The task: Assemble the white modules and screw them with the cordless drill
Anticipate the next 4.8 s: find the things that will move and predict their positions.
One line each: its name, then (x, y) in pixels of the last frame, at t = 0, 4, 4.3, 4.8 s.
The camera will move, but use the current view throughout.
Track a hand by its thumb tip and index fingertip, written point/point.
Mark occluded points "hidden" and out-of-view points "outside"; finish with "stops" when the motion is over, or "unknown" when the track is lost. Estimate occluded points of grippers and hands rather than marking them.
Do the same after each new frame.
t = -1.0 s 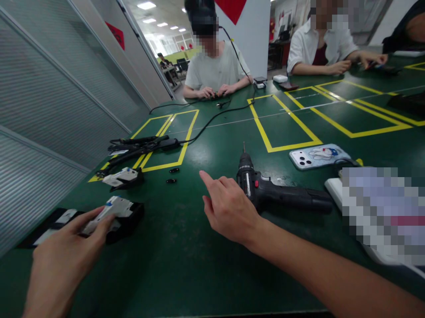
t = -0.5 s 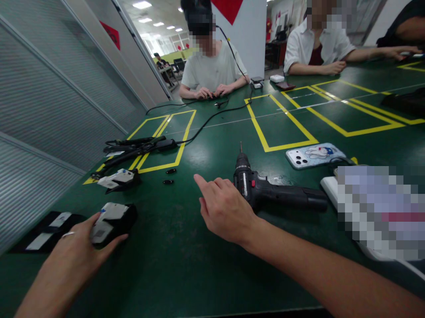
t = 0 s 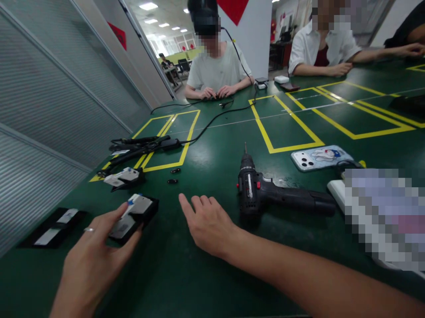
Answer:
left hand: (139, 230)/(125, 205) (123, 210)/(122, 203) (126, 209)/(128, 201) (133, 209)/(136, 204)
right hand: (193, 220)/(181, 195) (133, 210)/(130, 206) (133, 209)/(131, 206) (135, 206)/(150, 192)

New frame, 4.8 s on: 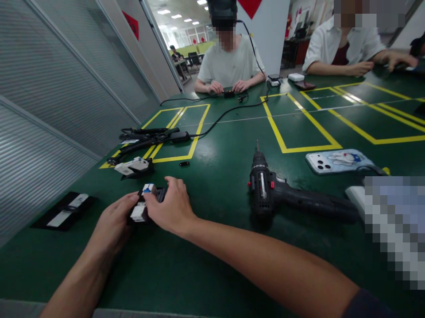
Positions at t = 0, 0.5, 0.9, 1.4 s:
white module in black holder with blue mark: (145, 204) (148, 203) (147, 205) (196, 182)
left hand: (143, 198)/(146, 194) (148, 199)/(152, 187) (148, 203)/(152, 185) (194, 176)/(201, 167)
right hand: (146, 196)/(161, 182) (150, 195)/(153, 182) (149, 200)/(150, 180) (203, 175)/(206, 155)

